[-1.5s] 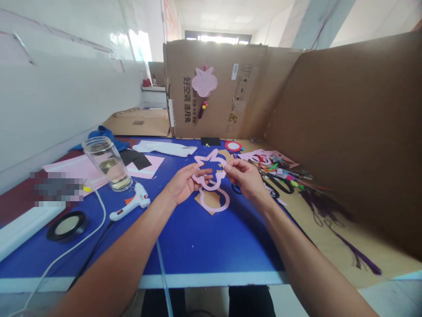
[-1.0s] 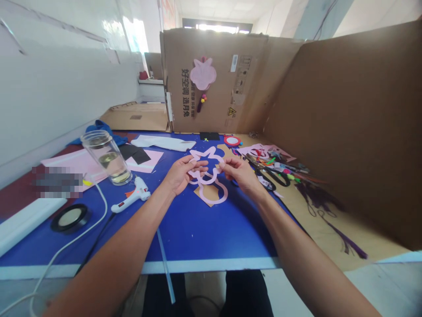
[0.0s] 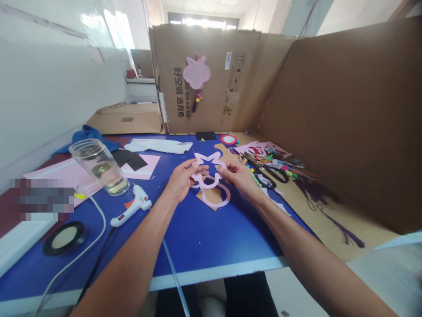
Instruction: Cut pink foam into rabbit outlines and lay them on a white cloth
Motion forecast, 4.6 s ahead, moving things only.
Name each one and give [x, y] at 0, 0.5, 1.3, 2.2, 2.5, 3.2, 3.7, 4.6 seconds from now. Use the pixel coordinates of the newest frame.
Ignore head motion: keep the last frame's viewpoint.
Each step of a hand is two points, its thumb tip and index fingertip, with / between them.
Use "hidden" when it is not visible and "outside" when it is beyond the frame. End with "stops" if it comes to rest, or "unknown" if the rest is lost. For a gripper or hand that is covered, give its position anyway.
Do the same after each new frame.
left hand: [200, 163]/[199, 160] [204, 168]/[201, 161] [204, 169]/[201, 162] [200, 170]/[197, 162] [200, 171]/[196, 163] [200, 169]/[197, 163] [203, 173]/[200, 165] [198, 162]/[198, 166]

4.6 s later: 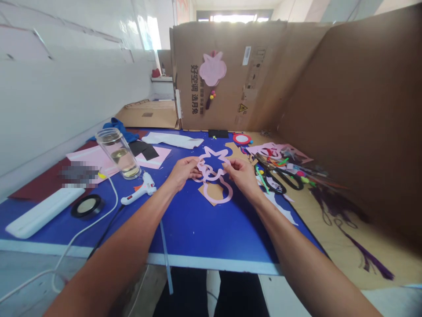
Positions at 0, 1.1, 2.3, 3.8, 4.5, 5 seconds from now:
large pink rabbit outline: [213, 164] [209, 170] [197, 160] [214, 185] [214, 201] [214, 201]
pink gourd-shaped outline: [218, 189] [218, 189] [219, 189] [236, 157] [235, 156] [232, 157]
left hand: [203, 159]/[204, 162] [205, 163]/[204, 166] [193, 150]/[192, 155] [217, 172]/[215, 176] [221, 181]/[220, 180] [216, 176]/[216, 173]
right hand: [223, 165]/[224, 169] [218, 168]/[220, 173] [230, 186]/[227, 181] [245, 156]/[247, 151] stops

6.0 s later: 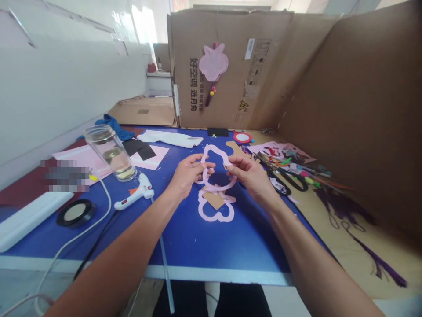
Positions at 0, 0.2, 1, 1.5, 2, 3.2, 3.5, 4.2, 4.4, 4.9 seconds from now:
large pink rabbit outline: [216, 205] [216, 205] [216, 205] [216, 205] [216, 205] [219, 203] [219, 202] [220, 200] [223, 200] [224, 201]
pink gourd-shaped outline: [219, 168] [220, 169] [218, 176] [212, 176] [201, 165] [191, 162] stops
left hand: [210, 164]/[208, 158] [210, 165]/[209, 160] [213, 160]/[213, 164] [207, 156]/[208, 162] [193, 145]/[193, 151] [183, 142]/[182, 147] stops
right hand: [226, 167]/[228, 162] [226, 166]/[227, 166] [219, 172]/[222, 173] [217, 174]/[220, 176] [219, 179]/[222, 179] [224, 190]/[221, 190] [227, 191]/[220, 190] [222, 188]/[223, 187] [224, 188]/[223, 187] [229, 188]/[227, 182]

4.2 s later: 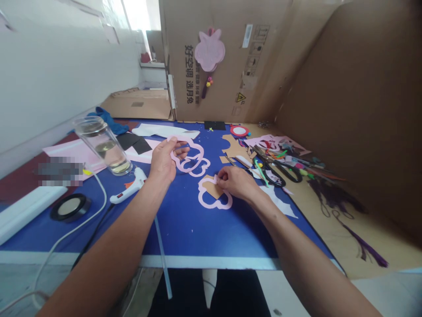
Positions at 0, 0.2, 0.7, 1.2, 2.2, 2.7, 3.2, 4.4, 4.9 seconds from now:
large pink rabbit outline: [216, 193] [219, 193] [220, 193] [219, 192] [221, 188] [225, 189] [225, 185] [233, 160] [220, 180]
pink gourd-shaped outline: [187, 155] [187, 155] [186, 155] [186, 155] [186, 154] [183, 153] [182, 152] [211, 203] [211, 203]
left hand: [178, 135]/[178, 140] [179, 135]/[178, 141] [177, 134]/[176, 140] [177, 135]/[177, 140] [175, 133]/[174, 139] [170, 129]/[170, 134] [169, 129]/[170, 136] [211, 166]/[212, 160] [221, 165]/[218, 169]
right hand: [219, 181]/[219, 180] [220, 181]/[219, 180] [225, 181]/[223, 176] [224, 182]/[223, 180] [229, 181]/[224, 174] [232, 180]/[223, 172] [232, 176]/[224, 167] [240, 155]/[239, 145] [221, 169]/[219, 161]

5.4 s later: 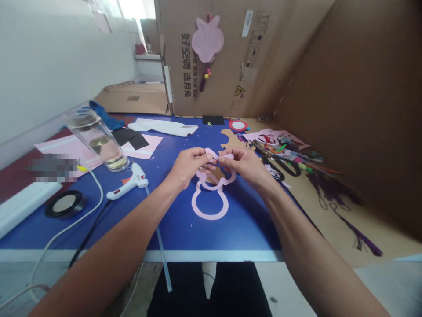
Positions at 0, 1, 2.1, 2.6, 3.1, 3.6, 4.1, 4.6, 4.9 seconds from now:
large pink rabbit outline: [216, 171] [215, 172] [212, 167] [218, 157] [217, 158] [215, 162] [211, 167] [211, 168] [212, 171]
left hand: [215, 156]/[213, 159] [214, 156]/[211, 159] [209, 154]/[207, 158] [211, 162]/[209, 156] [210, 161]/[209, 156] [209, 155]/[207, 151] [206, 151]/[209, 155] [209, 153]/[212, 156] [212, 155]/[213, 159]
right hand: [217, 159]/[220, 161] [217, 159]/[219, 161] [219, 155]/[223, 161] [227, 150]/[230, 155] [226, 150]/[229, 155] [222, 152]/[226, 158] [218, 155]/[222, 160] [217, 157]/[219, 159] [215, 159]/[216, 161]

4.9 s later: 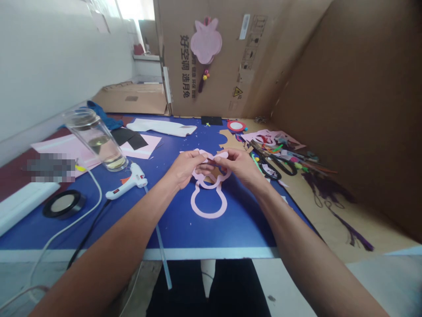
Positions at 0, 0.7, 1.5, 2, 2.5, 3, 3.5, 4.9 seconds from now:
large pink rabbit outline: [211, 170] [213, 169] [207, 162] [203, 162] [202, 154] [179, 136] [177, 136] [174, 138]
left hand: [211, 154]/[211, 159] [210, 152]/[212, 159] [201, 147]/[204, 150] [198, 144]/[202, 149] [197, 145]/[198, 147] [170, 129]/[170, 131] [169, 130]/[167, 132] [164, 130]/[164, 132]
right hand: [214, 158]/[214, 161] [214, 159]/[216, 162] [221, 147]/[219, 156] [215, 155]/[219, 160] [217, 154]/[220, 158] [213, 175]/[213, 173] [214, 178]/[212, 174] [206, 158]/[201, 150]

